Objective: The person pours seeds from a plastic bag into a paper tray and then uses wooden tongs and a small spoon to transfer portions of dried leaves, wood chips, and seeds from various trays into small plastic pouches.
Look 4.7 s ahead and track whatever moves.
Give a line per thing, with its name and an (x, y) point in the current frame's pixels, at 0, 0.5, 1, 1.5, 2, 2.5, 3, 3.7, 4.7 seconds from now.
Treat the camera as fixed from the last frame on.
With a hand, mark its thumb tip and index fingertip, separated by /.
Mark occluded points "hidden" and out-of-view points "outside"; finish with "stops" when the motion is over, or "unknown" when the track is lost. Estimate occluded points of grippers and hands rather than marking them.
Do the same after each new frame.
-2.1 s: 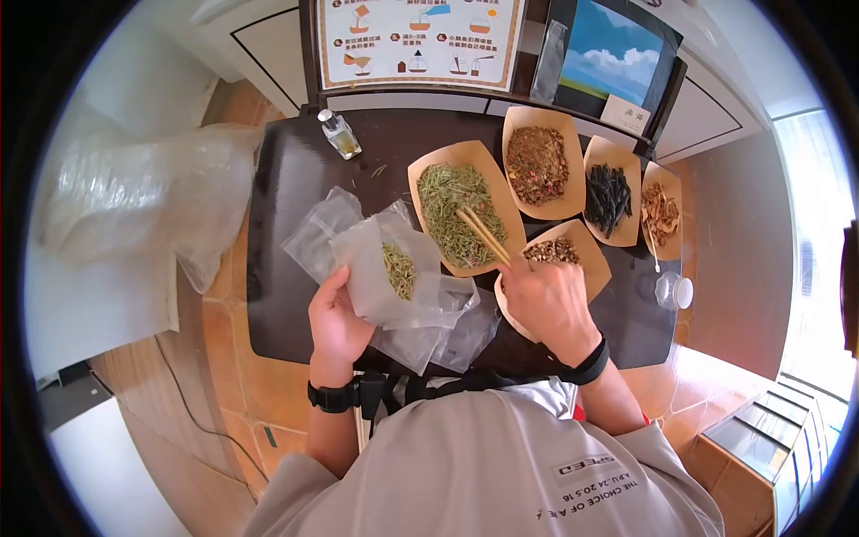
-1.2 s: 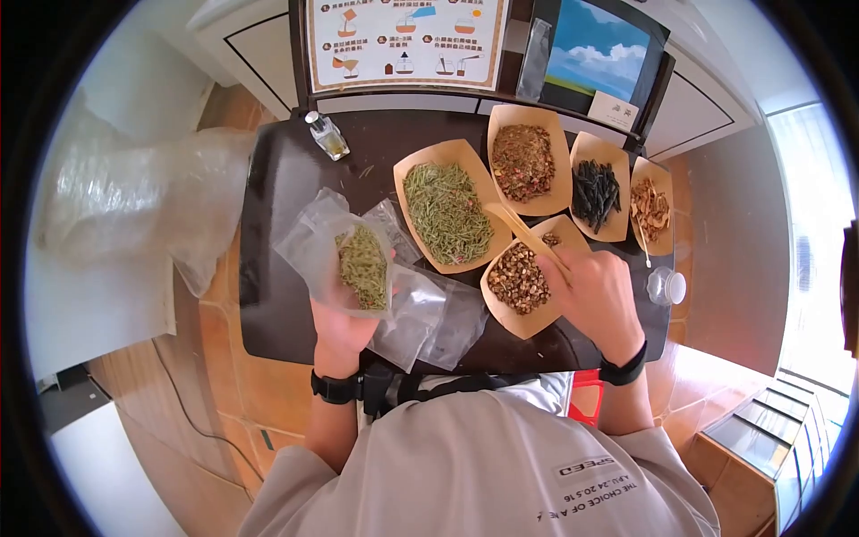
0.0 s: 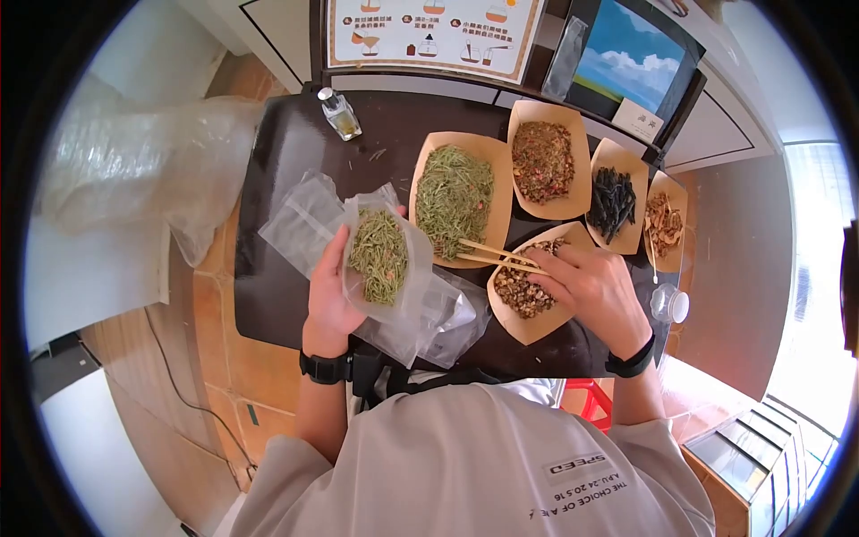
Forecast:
translucent pouch of dried green leaves: (384, 260) (384, 255) (400, 253) (391, 256) (386, 259) (387, 259) (404, 256) (397, 259) hidden
wooden tongs: (510, 260) (497, 247) (527, 248) (533, 254) (489, 271) (507, 249) (480, 287) (511, 251) (504, 275)
left hand: (339, 226)/(389, 207) (351, 234)/(386, 214) (346, 232)/(379, 219) (346, 233)/(380, 219) (347, 233)/(390, 217) (349, 232)/(391, 219) (352, 236)/(386, 224) (357, 234)/(392, 225) unknown
right hand: (540, 279)/(542, 255) (517, 267)/(521, 251) (547, 279)/(552, 268) (555, 284)/(558, 277) (510, 293)/(524, 295) (527, 283)/(536, 275) (502, 317)/(506, 302) (526, 272)/(535, 281) (530, 299)/(535, 277)

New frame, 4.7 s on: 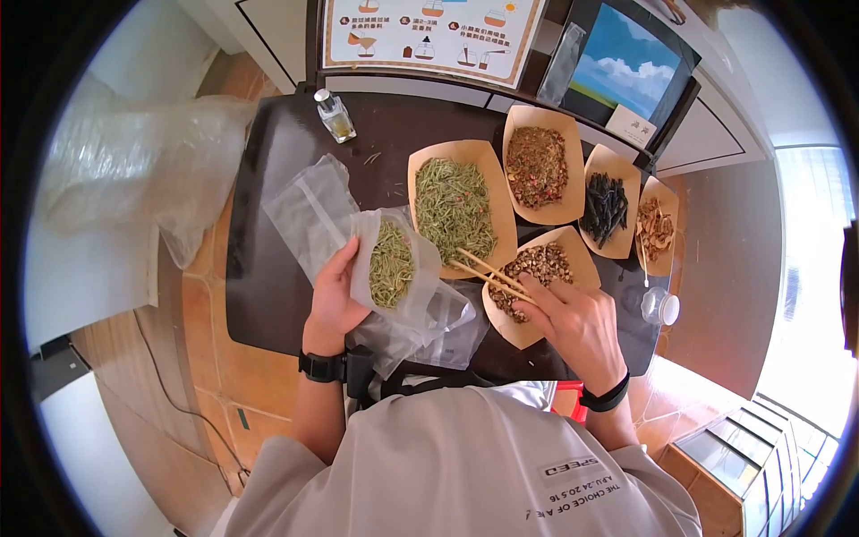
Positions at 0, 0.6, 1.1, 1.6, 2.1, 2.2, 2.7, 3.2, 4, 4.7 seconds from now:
wooden tongs: (499, 281) (506, 251) (490, 276) (511, 266) (495, 262) (502, 255) (475, 292) (512, 253) (516, 264) (519, 231)
right hand: (525, 304)/(530, 282) (530, 284)/(534, 269) (506, 313)/(511, 295) (527, 289)/(536, 286) (514, 292)/(524, 283) (522, 288)/(528, 276) (506, 319)/(501, 304) (529, 274)/(542, 282) (540, 296)/(541, 285) (532, 252)/(544, 256)

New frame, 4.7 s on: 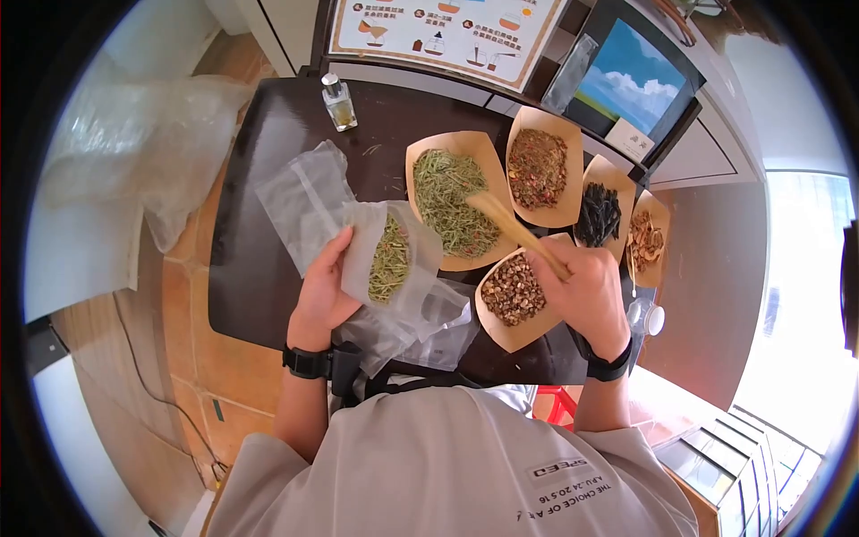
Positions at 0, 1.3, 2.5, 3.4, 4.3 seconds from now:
wooden tongs: (519, 235) (501, 281) (498, 247) (499, 237) (478, 254)
right hand: (531, 257)/(542, 261) (526, 319)/(537, 304) (514, 282)/(527, 283) (516, 257)/(528, 263) (490, 284)/(507, 290)

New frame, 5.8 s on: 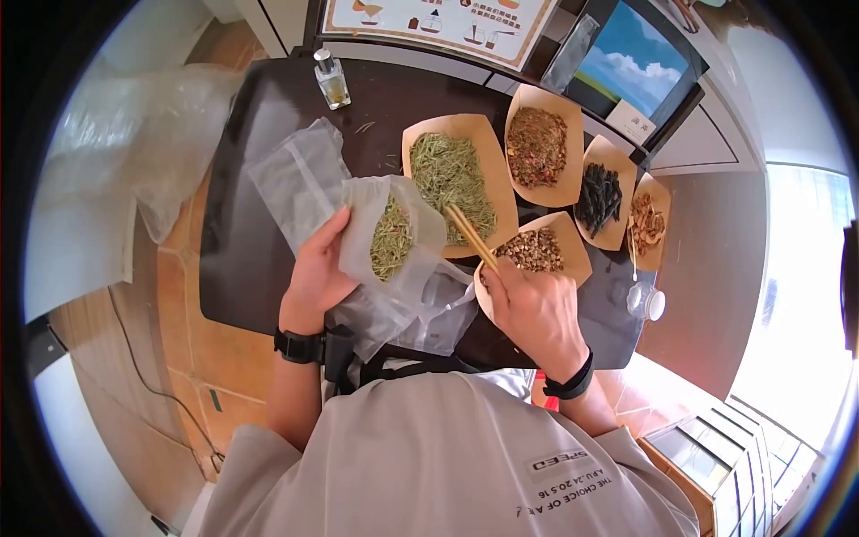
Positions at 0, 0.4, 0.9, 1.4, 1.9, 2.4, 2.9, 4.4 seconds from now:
wooden tongs: (478, 243) (529, 236) (528, 213) (487, 244) (504, 259) (474, 166) (508, 216) (533, 231)
right hand: (488, 274)/(504, 283) (544, 269)/(550, 276) (541, 240)/(545, 235) (503, 267)/(518, 275) (527, 288)/(534, 279) (492, 187)/(512, 199) (531, 238)/(534, 241) (549, 255)/(555, 261)

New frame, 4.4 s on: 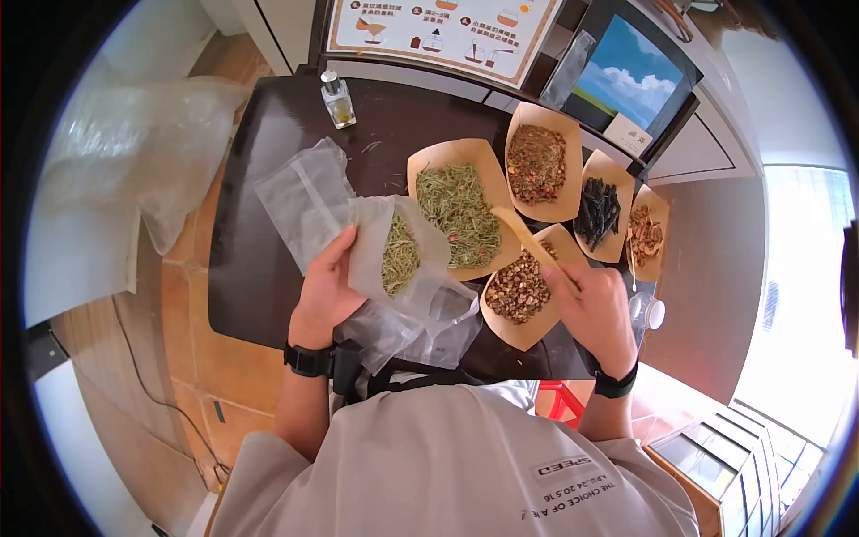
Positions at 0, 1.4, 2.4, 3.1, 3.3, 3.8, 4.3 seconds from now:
wooden tongs: (534, 247) (491, 271) (497, 247) (527, 233) (502, 237) (483, 257) (518, 267)
right hand: (549, 270)/(555, 275) (508, 306)/(514, 301) (508, 279)/(522, 282) (541, 259)/(554, 271) (518, 260)/(531, 272) (495, 285)/(515, 291) (529, 305)/(539, 302)

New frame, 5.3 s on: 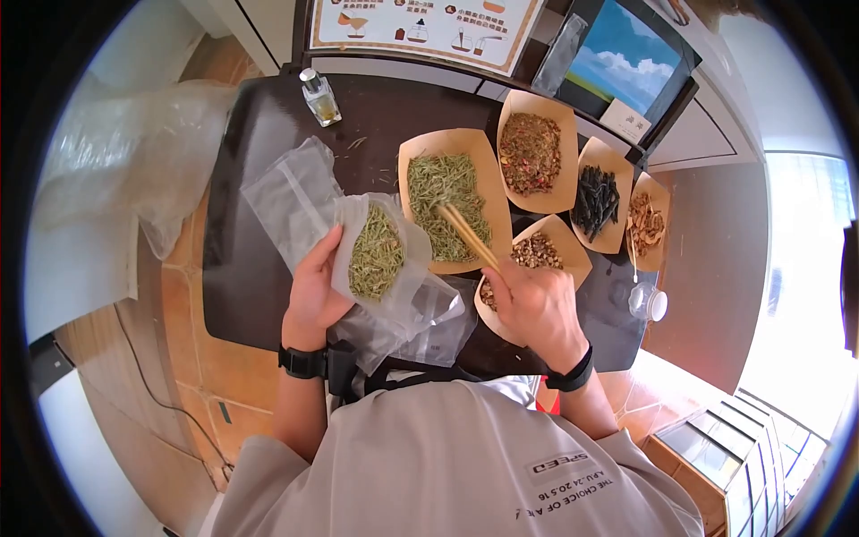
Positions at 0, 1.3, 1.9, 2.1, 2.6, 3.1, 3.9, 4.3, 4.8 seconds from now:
wooden tongs: (474, 242) (522, 224) (471, 248) (495, 235) (472, 284) (493, 277) (510, 264) (536, 261) (489, 279)
right hand: (489, 273)/(502, 277) (536, 246)/(547, 253) (489, 277)/(512, 285) (513, 267)/(526, 271) (503, 319)/(517, 315) (512, 297)/(525, 301) (531, 296)/(540, 283) (544, 288)/(555, 293) (504, 297)/(517, 306)

